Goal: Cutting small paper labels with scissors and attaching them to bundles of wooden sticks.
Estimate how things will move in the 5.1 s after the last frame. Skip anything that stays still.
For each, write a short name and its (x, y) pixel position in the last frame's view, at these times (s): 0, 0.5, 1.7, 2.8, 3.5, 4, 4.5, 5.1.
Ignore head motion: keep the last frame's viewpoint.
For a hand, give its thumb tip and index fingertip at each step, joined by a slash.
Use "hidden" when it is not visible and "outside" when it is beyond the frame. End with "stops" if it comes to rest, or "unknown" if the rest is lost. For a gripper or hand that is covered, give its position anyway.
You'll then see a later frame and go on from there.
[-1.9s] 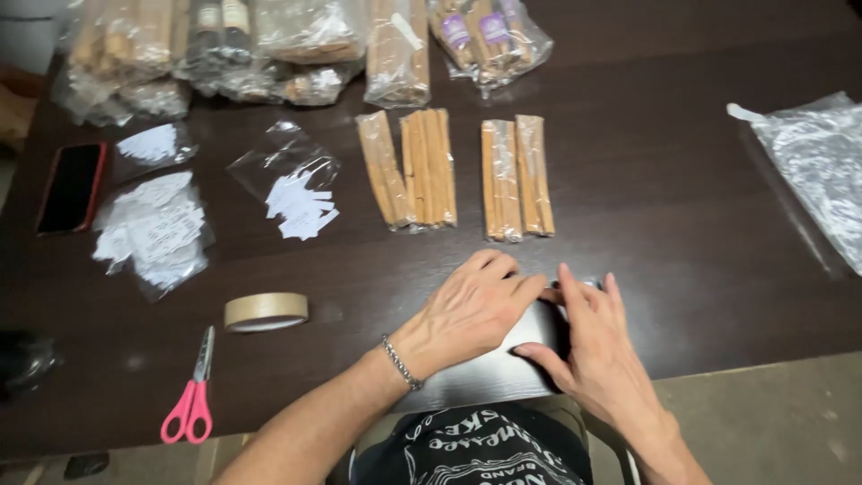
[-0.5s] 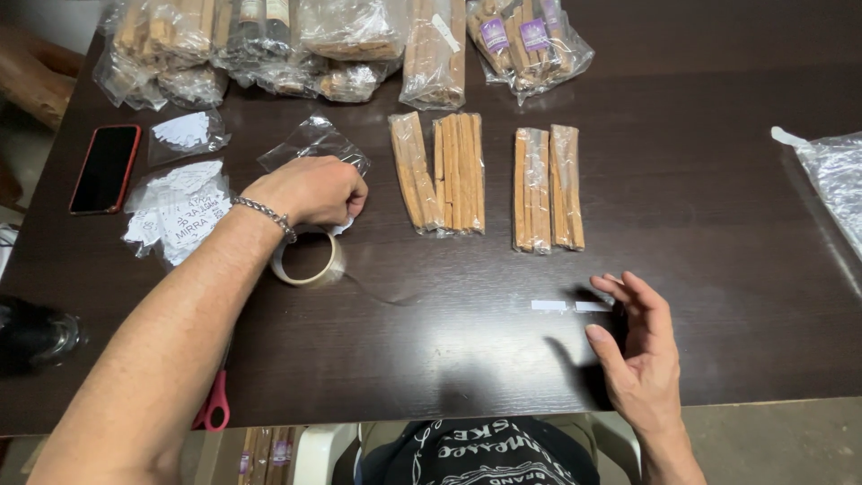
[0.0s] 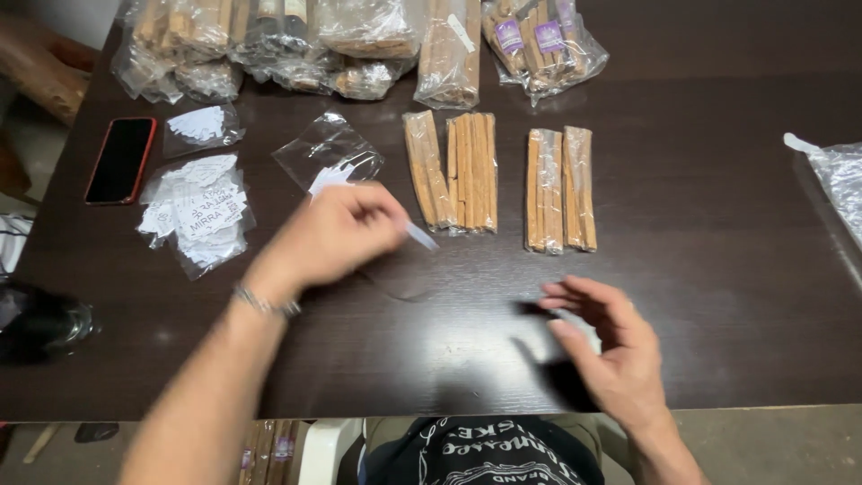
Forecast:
roll of clear tape: (323, 278) (337, 256) (297, 306) stops
small white paper label: (422, 237) hidden (626, 306) (546, 341) (567, 346) (711, 284) stops
small white paper label: hidden hidden hidden hidden (533, 363) (556, 370) (544, 386) (553, 336)
left hand: (400, 228)/(409, 237) (343, 235)/(326, 232) (270, 313)/(257, 281) (375, 362)/(359, 346) (514, 349)/(515, 365) (530, 372)/(530, 380) (547, 407)/(531, 399) (539, 339)/(538, 351)
right hand: (557, 327)/(567, 283) (546, 345)/(521, 331) (638, 318)/(616, 322) (536, 345)/(531, 350) (572, 349)/(550, 358) (661, 345)/(655, 332) (547, 384)/(540, 368) (552, 354)/(553, 342)

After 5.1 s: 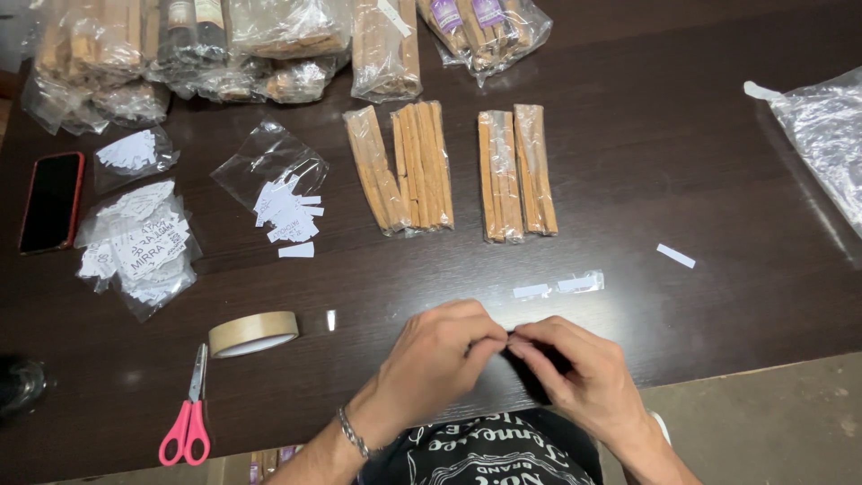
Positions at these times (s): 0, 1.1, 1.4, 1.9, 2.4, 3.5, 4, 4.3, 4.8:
small white paper label: (676, 256) (676, 256) (676, 256) (676, 256) hidden hidden (520, 330) (506, 355) (489, 359)
small white paper label: (510, 334) (486, 293) stops
left hand: (499, 337)/(501, 348) (478, 288)/(467, 273) (475, 289)/(470, 274) (438, 313)/(474, 297) (452, 308)/(487, 296) (463, 284)/(481, 267) (489, 327)/(538, 314) (484, 333)/(490, 356) (481, 380)/(487, 385)
right hand: (515, 350)/(516, 337) (493, 361)/(509, 283) (485, 367)/(495, 293) (488, 360)/(496, 293) (618, 289)/(643, 235) (594, 378)/(601, 371) (535, 344)/(549, 290) (522, 353)/(536, 288) (484, 380)/(482, 366)

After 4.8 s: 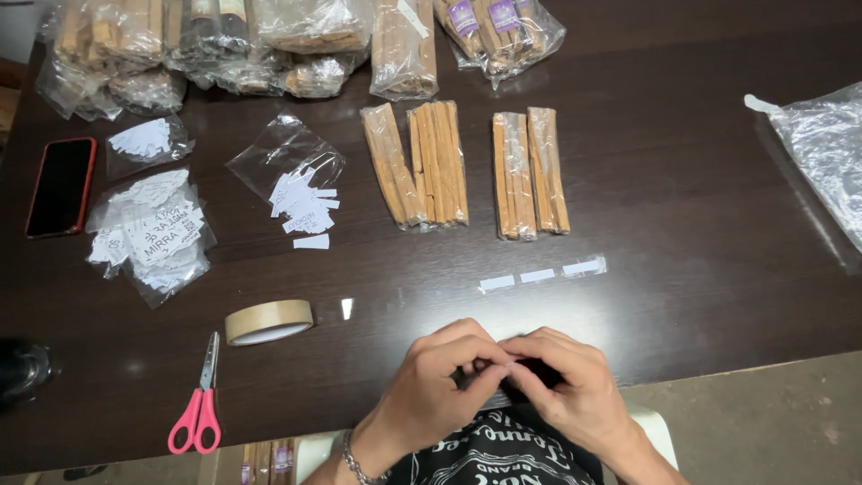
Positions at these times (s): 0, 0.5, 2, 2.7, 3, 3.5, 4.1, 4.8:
small white paper label: (512, 344) (495, 348) (464, 286) stops
left hand: (502, 365)/(509, 369) (494, 361)/(495, 366) (450, 281)/(436, 278) (449, 278)/(436, 269) (437, 280)/(440, 256) (433, 307)/(459, 273) (325, 261)/(305, 217) (339, 223)/(327, 232)
right hand: (503, 367)/(500, 354) (504, 364)/(492, 358) (504, 367)/(523, 284) (461, 354)/(468, 285) (462, 351)/(467, 286) (461, 349)/(466, 286) (477, 334)/(480, 290) (498, 317)/(495, 277)

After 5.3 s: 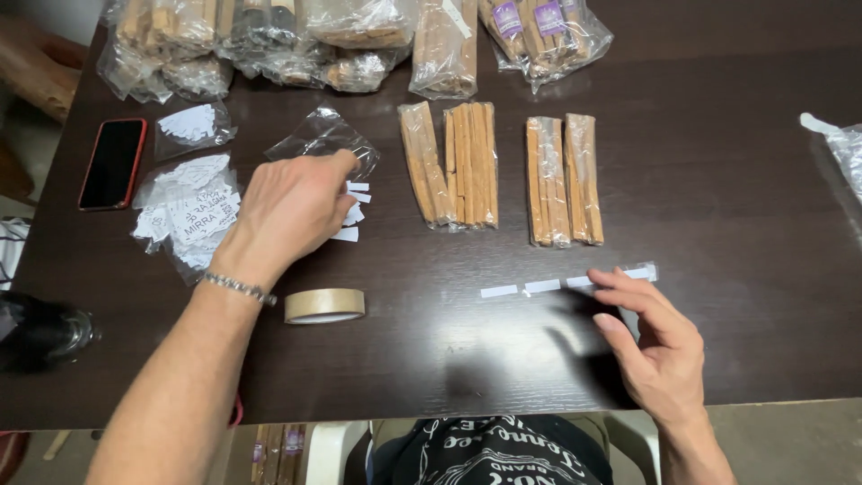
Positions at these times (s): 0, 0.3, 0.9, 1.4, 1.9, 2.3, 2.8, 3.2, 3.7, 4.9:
small white paper label: hidden hidden (323, 199) (379, 230) hidden hidden hidden (445, 273) (450, 290) (448, 292)
left hand: (343, 194)/(334, 180) (348, 202)/(354, 187) (316, 215)/(325, 201) (365, 239)/(373, 236) (495, 397)/(464, 392) (453, 391)/(452, 404) (448, 346)/(464, 372) (413, 246)/(444, 266) (444, 293)/(452, 266) (445, 292)/(449, 264)
right hand: (601, 316)/(596, 300) (606, 325)/(597, 309) (608, 318)/(595, 312) (549, 328)/(532, 302) (483, 378)/(460, 368) (486, 398)/(491, 399) (505, 373)/(512, 362) (518, 347)/(524, 312) (482, 360)/(505, 286) (448, 365)/(461, 292)

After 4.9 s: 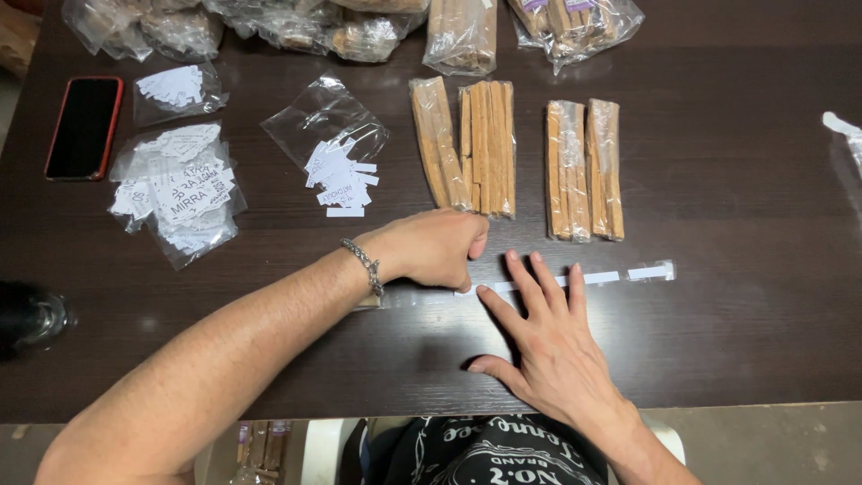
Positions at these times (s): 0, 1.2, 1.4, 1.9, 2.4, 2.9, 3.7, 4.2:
pink-handled scissors: (247, 428) (247, 428) (247, 428) (247, 428) (235, 414) outside (643, 361) (636, 328)
left hand: (463, 289)/(468, 260) (454, 298)/(460, 257) (468, 291)/(469, 247) (391, 276)/(374, 236) (239, 391)/(242, 363) (442, 469)/(437, 463) (548, 281)/(539, 292) (562, 271)/(558, 274)
right hand: (465, 366)/(480, 290) (462, 359)/(481, 289) (465, 354)/(484, 290) (519, 348)/(533, 280) (485, 465)/(467, 421) (476, 484)/(458, 478) unknown

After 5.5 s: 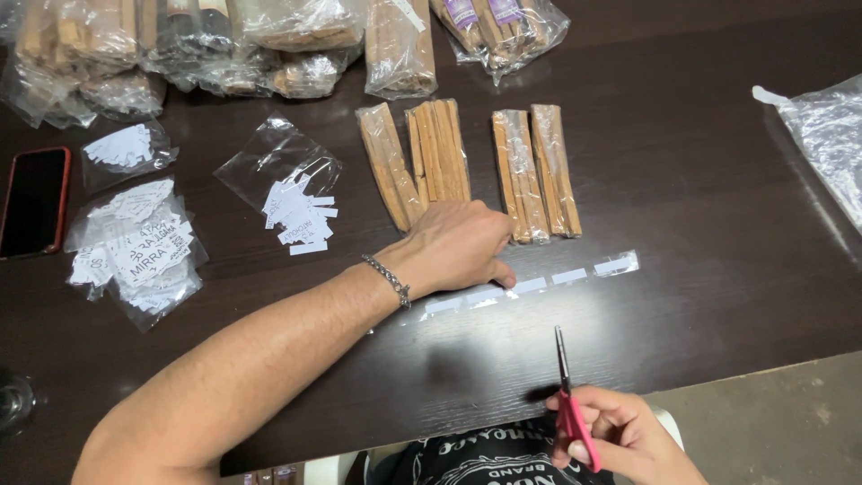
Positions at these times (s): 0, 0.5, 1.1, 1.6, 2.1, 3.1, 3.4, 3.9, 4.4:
pink-handled scissors: (568, 400) (518, 406) (469, 391) (428, 361) (426, 363) (684, 303) (675, 295) (714, 290) (714, 290)
small white paper label: (485, 296) (486, 292) (486, 285) (485, 285) (487, 278) (484, 284) stops
small white paper label: (529, 286) (526, 282) (523, 278) (520, 276) (517, 269) (511, 276) (514, 276) (519, 276) (520, 270)
clear tape strip with white labels: (531, 286) (527, 282) (523, 279) (519, 277) (517, 271) (513, 276) (516, 276) (521, 276) (520, 269)
left hand: (518, 292)/(483, 258) (513, 285)/(490, 250) (513, 273)/(508, 250) (512, 265)/(513, 247) (516, 255)/(509, 241) (512, 270)/(501, 247) (510, 276)/(500, 253) (502, 272)/(500, 256) (513, 267)/(502, 241)
right hand: (564, 448)/(543, 412) (519, 454)/(502, 415) (472, 422)/(477, 424) (430, 388)/(437, 395) (434, 404)/(441, 398) (702, 318)/(697, 303) (680, 310)/(678, 281) (587, 313)/(610, 227) (615, 250)/(630, 204)

